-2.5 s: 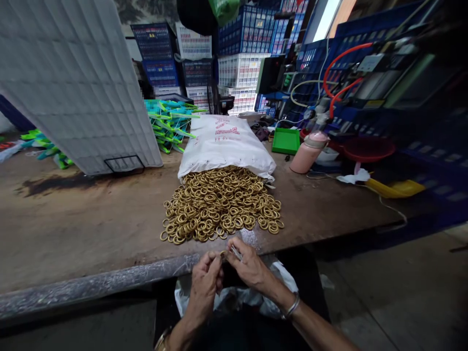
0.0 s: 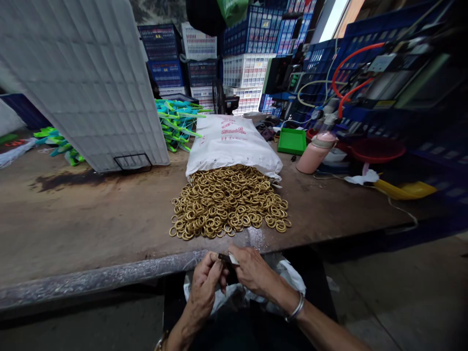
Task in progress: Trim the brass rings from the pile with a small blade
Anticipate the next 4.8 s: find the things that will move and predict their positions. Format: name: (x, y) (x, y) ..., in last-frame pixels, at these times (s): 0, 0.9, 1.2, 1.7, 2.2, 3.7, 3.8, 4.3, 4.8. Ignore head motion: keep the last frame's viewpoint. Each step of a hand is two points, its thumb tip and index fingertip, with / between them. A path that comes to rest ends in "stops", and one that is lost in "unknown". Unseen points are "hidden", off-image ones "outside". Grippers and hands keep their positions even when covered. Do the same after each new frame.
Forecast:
small blade with white handle: (230, 258) (235, 231) (248, 228) (243, 237) (245, 241) (242, 230) (244, 226) (241, 231) (240, 227)
brass ring: (220, 259) (210, 265) hidden hidden hidden hidden hidden hidden hidden
brass ring: hidden (229, 233) (232, 233) (231, 236) (232, 245) hidden hidden hidden hidden
left hand: (223, 260)/(224, 269) (212, 249)/(215, 255) (224, 237)/(222, 235) (234, 242)/(235, 246) (230, 242)/(231, 252) (217, 239)/(217, 241) (222, 237)/(221, 235) (230, 236)/(231, 242) (226, 230)/(227, 242)
right hand: (240, 264)/(231, 262) (237, 233)/(232, 232) (237, 227)/(238, 236) (233, 236)/(236, 246) (238, 240)/(237, 249) (236, 229)/(235, 234) (235, 227)/(236, 235) (231, 229)/(236, 237) (230, 227)/(233, 234)

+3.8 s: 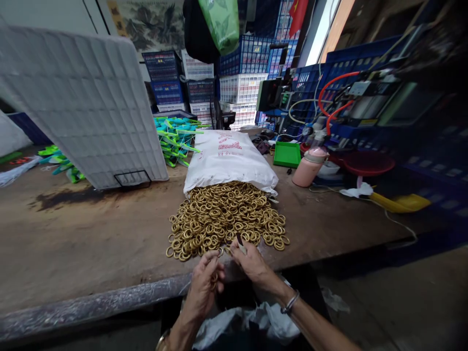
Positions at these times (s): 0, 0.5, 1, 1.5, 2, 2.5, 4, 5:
small blade with white handle: (241, 245) (238, 251) (237, 247) (235, 255) (238, 250) (229, 237) (238, 244) (231, 255)
brass ring: (227, 250) (224, 252) (225, 252) (223, 252) (226, 260) hidden hidden hidden
left hand: (218, 258)/(218, 255) (226, 257)/(228, 263) (223, 251)/(224, 263) (221, 250)/(220, 259) (224, 256)/(222, 268) (218, 258)/(221, 256) (223, 254)/(224, 261) (213, 263)/(217, 267)
right hand: (232, 247)/(233, 255) (227, 249)/(233, 258) (227, 247)/(230, 254) (234, 256)/(232, 262) (246, 260)/(238, 256) (235, 239)/(232, 235) (230, 244)/(231, 255) (237, 259)/(234, 251)

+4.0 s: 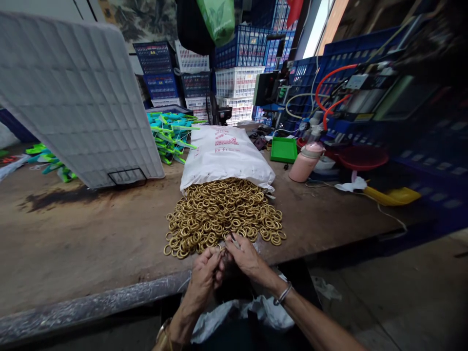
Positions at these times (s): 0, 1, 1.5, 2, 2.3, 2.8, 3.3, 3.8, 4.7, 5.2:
small blade with white handle: (235, 241) (229, 251) (236, 249) (231, 250) (236, 249) (235, 250) (237, 246) (252, 244) (244, 262) (247, 270)
handful of brass rings: hidden (208, 282) (211, 279) hidden hidden hidden (218, 304) hidden hidden hidden
brass ring: hidden hidden (225, 252) (220, 253) (223, 255) (226, 269) hidden hidden hidden hidden
left hand: (220, 251)/(221, 258) (211, 260)/(214, 264) (217, 257)/(218, 255) (221, 256)/(221, 266) (221, 256)/(222, 263) (224, 264)/(227, 275) (223, 288)/(220, 289) (226, 290)/(220, 292) (233, 275)/(235, 285) (238, 275)/(239, 282)
right hand: (227, 241)/(229, 252) (234, 255)/(231, 247) (229, 248)/(230, 251) (224, 251)/(228, 257) (228, 246)/(228, 255) (243, 258)/(235, 251) (245, 250)/(238, 244) (244, 244)/(246, 251) (235, 267)/(238, 276) (248, 274)/(245, 279)

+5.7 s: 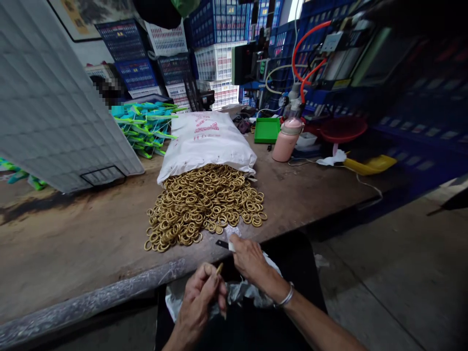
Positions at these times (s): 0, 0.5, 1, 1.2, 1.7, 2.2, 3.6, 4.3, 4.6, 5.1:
small blade with white handle: (229, 246) (214, 229) (221, 225) (222, 226) (222, 230) (219, 235) (216, 234) (213, 251) (213, 242) (214, 258)
brass ring: (219, 269) (199, 273) hidden hidden hidden hidden hidden hidden hidden hidden
brass ring: hidden hidden (216, 232) (217, 231) (209, 236) (207, 234) (204, 241) (200, 247) (204, 266) hidden
left hand: (216, 269)/(218, 279) (198, 266)/(204, 266) (203, 254)/(205, 256) (202, 244)/(203, 244) (207, 234)/(209, 241) (206, 235)/(207, 238) (200, 247)/(205, 255) (197, 251)/(199, 258) (200, 267)/(201, 277) (205, 275)/(202, 272)
right hand: (237, 252)/(230, 247) (217, 232)/(215, 225) (221, 227)/(218, 226) (220, 228)/(219, 229) (213, 231)/(215, 236) (211, 234)/(213, 241) (207, 238)/(210, 253) (218, 257)/(208, 252) (220, 247)/(212, 240) (220, 259)/(215, 255)

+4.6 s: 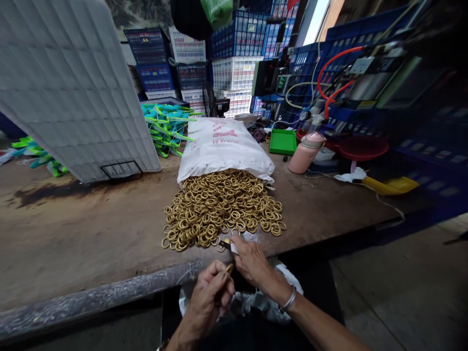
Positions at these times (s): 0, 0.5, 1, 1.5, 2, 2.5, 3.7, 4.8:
small blade with white handle: (231, 247) (231, 264) (218, 241) (217, 240) (226, 239) (239, 239) (231, 254) (230, 244)
brass ring: hidden hidden hidden hidden hidden (228, 242) (223, 252) (213, 269)
left hand: (226, 270)/(224, 281) (218, 281)/(216, 278) (221, 282)/(219, 284) (225, 276)/(225, 280) (221, 259)/(219, 258) (230, 245)/(230, 250) (229, 250)/(228, 258) (217, 248)/(218, 251)
right hand: (238, 253)/(230, 245) (237, 265)/(232, 261) (222, 243)/(220, 239) (219, 243)/(219, 238) (228, 243)/(227, 237) (234, 241)/(236, 246) (240, 261)/(231, 259) (233, 248)/(225, 243)

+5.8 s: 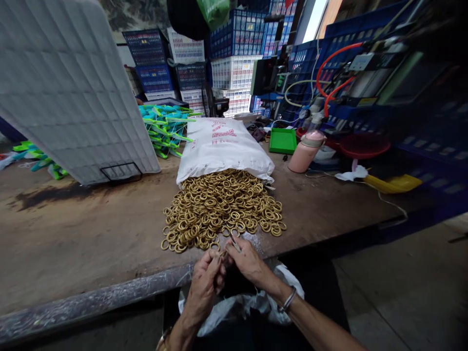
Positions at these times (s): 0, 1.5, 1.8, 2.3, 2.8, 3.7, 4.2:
small blade with white handle: (235, 244) (227, 238) (232, 248) (233, 244) (228, 254) (216, 245) (229, 241)
handful of brass rings: hidden (210, 270) hidden hidden hidden (198, 279) hidden
left hand: (221, 255)/(221, 263) (213, 249)/(214, 250) (220, 249)/(221, 255) (221, 249)/(223, 263) (219, 249)/(219, 256) (202, 257)/(204, 256) (213, 255)/(214, 249)
right hand: (227, 245)/(228, 256) (232, 242)/(225, 238) (225, 249)/(224, 252) (224, 244)/(227, 254) (234, 258)/(226, 256) (221, 248)/(219, 244) (225, 251)/(225, 253)

